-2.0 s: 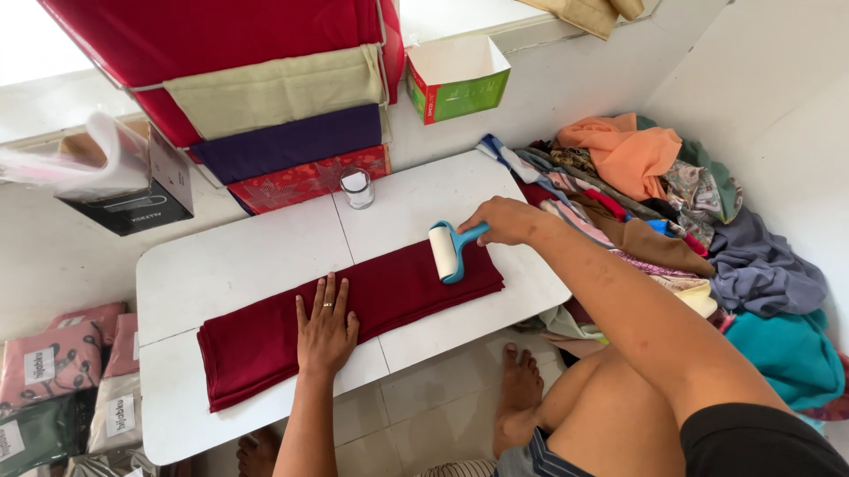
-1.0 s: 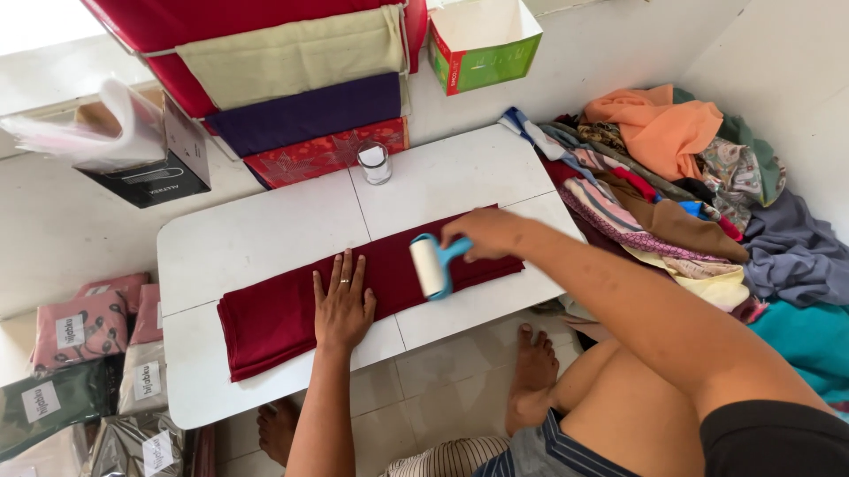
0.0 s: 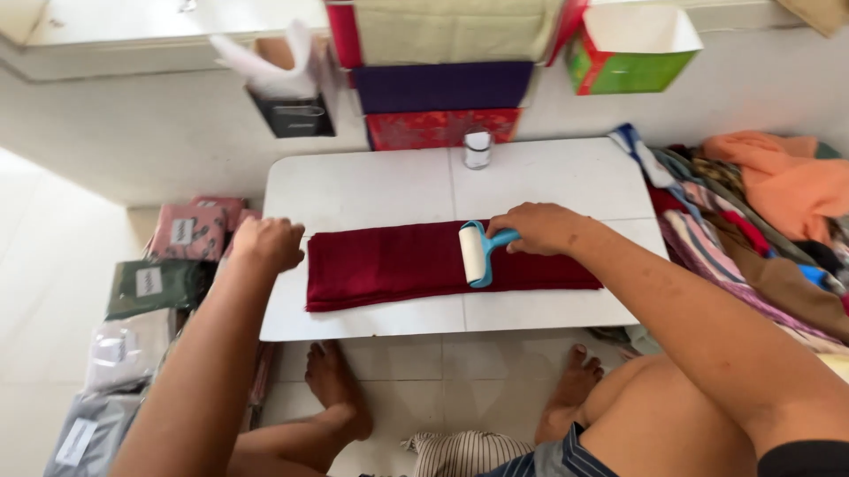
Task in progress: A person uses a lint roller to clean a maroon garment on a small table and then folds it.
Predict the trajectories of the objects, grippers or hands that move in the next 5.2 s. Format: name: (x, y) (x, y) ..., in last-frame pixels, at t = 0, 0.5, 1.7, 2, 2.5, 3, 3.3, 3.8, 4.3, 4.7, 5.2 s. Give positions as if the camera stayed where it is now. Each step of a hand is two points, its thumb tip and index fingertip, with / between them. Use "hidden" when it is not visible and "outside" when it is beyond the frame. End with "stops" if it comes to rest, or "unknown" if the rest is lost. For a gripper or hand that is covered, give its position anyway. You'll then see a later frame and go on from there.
blue-handled lint roller: (483, 250) (345, 274) (397, 236) (323, 245) (380, 248) (569, 235) (586, 223) (673, 28) (643, 48) stops
left hand: (304, 251)/(296, 239) (299, 252)/(300, 240) (297, 240)/(299, 236) (296, 231)/(299, 226) (312, 287)/(317, 249) (309, 304)/(321, 287) (316, 309)/(314, 292) (326, 276)/(335, 273) (330, 256)/(335, 264) (324, 242)/(337, 243) (375, 253)/(353, 229)
right hand: (511, 250)/(495, 239) (368, 273)/(351, 262) (421, 229)/(405, 220) (340, 238)/(320, 231) (411, 250)/(389, 233) (602, 240)/(582, 221) (618, 223)/(598, 204) (668, 67)/(705, 27) (631, 67)/(673, 27) (540, 158)/(550, 140) (556, 231)/(576, 230)

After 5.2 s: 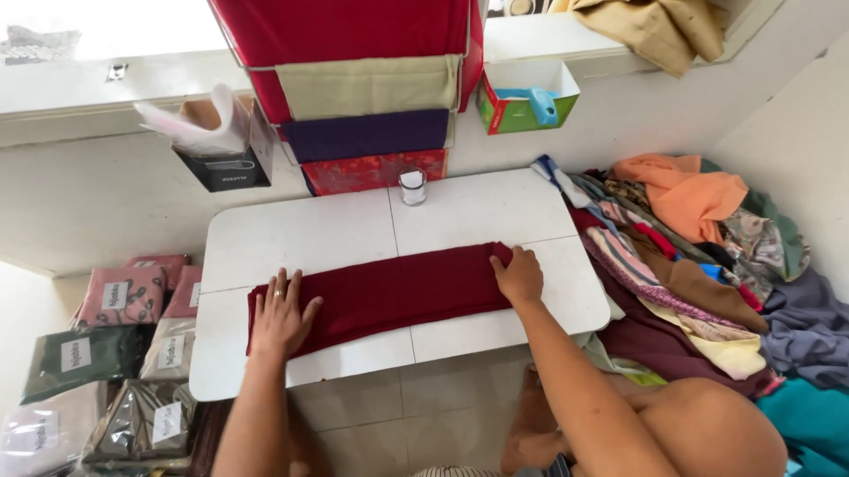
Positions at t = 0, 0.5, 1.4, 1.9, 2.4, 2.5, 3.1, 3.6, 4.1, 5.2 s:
maroon garment: (385, 294) (399, 297) (409, 295) (411, 292) (403, 298) stops
blue-handled lint roller: (533, 101) (533, 101) (533, 101) (533, 101) (533, 101) (533, 101) (533, 101) (526, 88) (421, 257) (425, 260)
left hand: (320, 297)/(298, 275) (376, 283)/(357, 256) (340, 248)/(385, 258) (356, 285)/(353, 280) (354, 280)/(359, 268) (398, 294)/(394, 271) (407, 303)/(381, 268) (354, 305)/(357, 293) (359, 333)/(353, 289) (356, 335)/(340, 285)
right hand: (492, 258)/(511, 256) (510, 243)/(513, 249) (382, 263)/(388, 251) (435, 239)/(434, 245) (415, 271)/(417, 259) (415, 283)/(415, 262) (417, 268)/(413, 225) (548, 100)/(557, 60) (439, 254)/(438, 242) (448, 253)/(435, 242)

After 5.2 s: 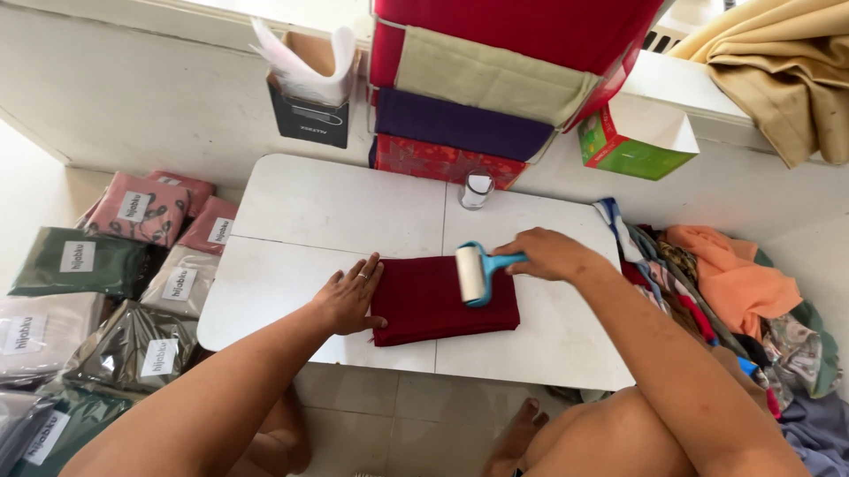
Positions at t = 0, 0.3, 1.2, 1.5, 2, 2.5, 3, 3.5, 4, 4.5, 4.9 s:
blue-handled lint roller: (482, 270) (427, 275) (411, 272) (451, 280) (486, 281) (484, 308) (485, 308) (407, 316) (429, 284) (484, 275) (512, 305)
left hand: (385, 324)/(380, 267) (375, 306)/(365, 252) (388, 285)/(387, 266) (383, 318)/(384, 293) (379, 326)/(382, 294) (381, 331)/(384, 293) (382, 332)/(384, 294) (355, 312)/(368, 279) (375, 322)/(374, 291) (381, 309)/(375, 293) (373, 314)/(376, 287)
right hand: (509, 271)/(495, 255) (453, 274)/(437, 260) (441, 273)/(428, 256) (480, 281)/(468, 265) (514, 284)/(500, 265) (513, 308)/(499, 291) (512, 312)/(498, 295) (429, 317)/(418, 301) (453, 282)/(440, 267) (515, 277)/(498, 259) (537, 301)/(544, 303)

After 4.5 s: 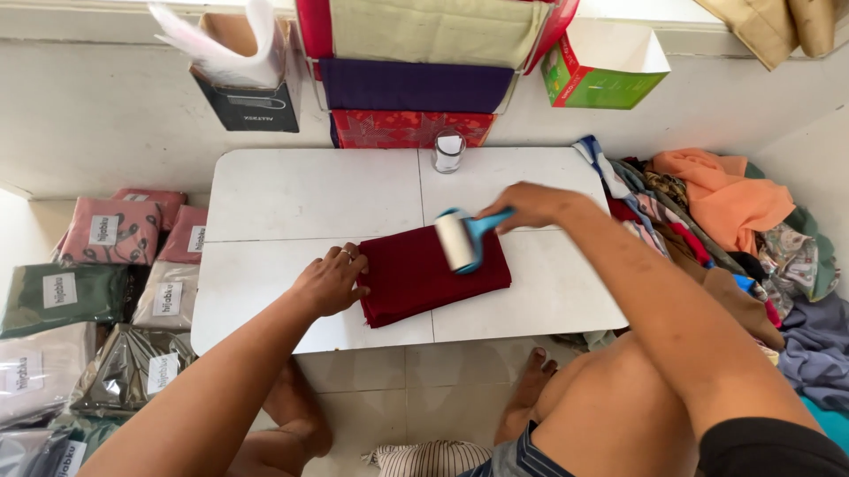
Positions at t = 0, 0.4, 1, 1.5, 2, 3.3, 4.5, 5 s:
maroon garment: (431, 272) (431, 272) (431, 272) (431, 272) (431, 272) (431, 272) (431, 239) (436, 289)
blue-handled lint roller: (466, 237) (499, 262) (495, 260) (499, 264) (624, 44) (609, 67) (633, 83) (633, 83)
left hand: (369, 289)/(361, 274) (363, 296)/(362, 268) (362, 296)/(360, 271) (357, 278)/(355, 259) (391, 273)/(383, 229) (384, 275)/(392, 250) (361, 278)/(371, 262) (390, 310)/(392, 297)
right hand: (496, 234)/(477, 219) (522, 254)/(530, 255) (517, 248)/(536, 257) (528, 249)/(539, 252) (648, 76)/(670, 51) (629, 60)/(659, 29) (501, 251)/(497, 239) (485, 305)/(483, 286)

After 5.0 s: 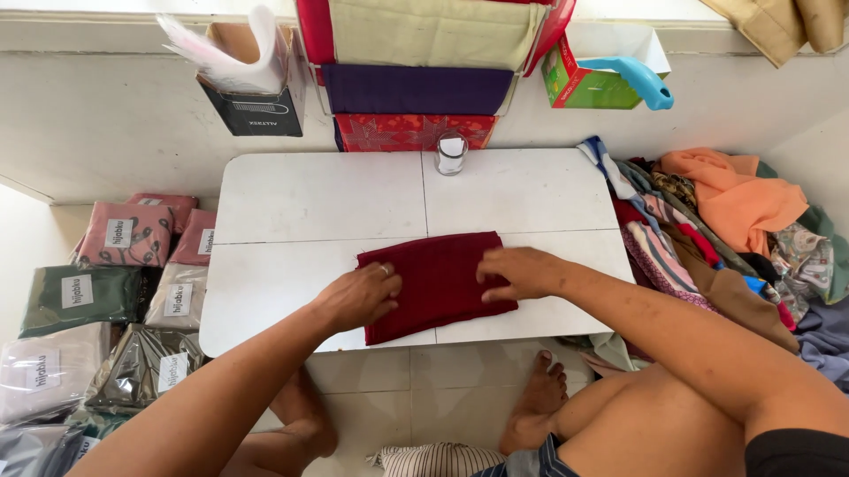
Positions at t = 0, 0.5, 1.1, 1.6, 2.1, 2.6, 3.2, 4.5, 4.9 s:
blue-handled lint roller: (633, 78) (633, 78) (612, 62) (546, 131) (465, 255) (400, 259) (381, 264) (481, 270) (491, 275)
left hand: (391, 305)/(392, 293) (377, 313)/(384, 277) (372, 255)/(376, 234) (399, 269)/(409, 262) (383, 306)/(385, 276) (357, 283)/(353, 259) (353, 278)/(366, 256) (375, 318)/(375, 289) (376, 312)/(372, 287)
right hand: (485, 301)/(484, 282) (501, 298)/(477, 260) (639, 85)/(657, 28) (588, 161)/(577, 121) (488, 260)/(471, 246) (423, 259)/(407, 254) (407, 262)/(388, 257) (508, 269)/(492, 261) (519, 274)/(503, 265)

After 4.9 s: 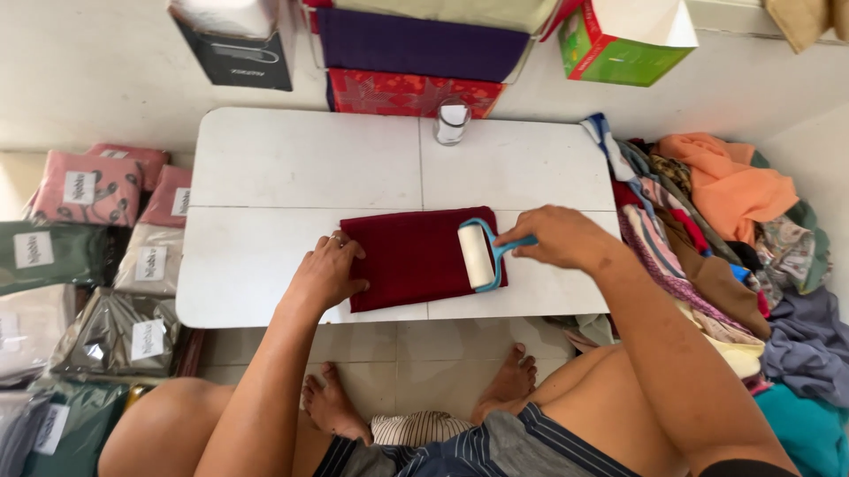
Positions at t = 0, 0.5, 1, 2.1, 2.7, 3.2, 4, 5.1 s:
blue-handled lint roller: (486, 253) (367, 281) (393, 278) (481, 236) (468, 226) (362, 239) (470, 255) (433, 280)
left hand: (363, 287)/(359, 259) (340, 256)/(343, 246) (357, 287)/(357, 258) (360, 295)/(361, 258) (352, 277)/(353, 250) (339, 265)/(338, 232) (356, 297)/(359, 264) (357, 285)/(362, 250)
right hand: (515, 254)/(499, 244) (392, 283)/(377, 275) (430, 282)/(411, 270) (500, 240)/(496, 236) (497, 222)/(484, 215) (393, 231)/(372, 229) (512, 258)/(484, 249) (481, 281)/(445, 272)

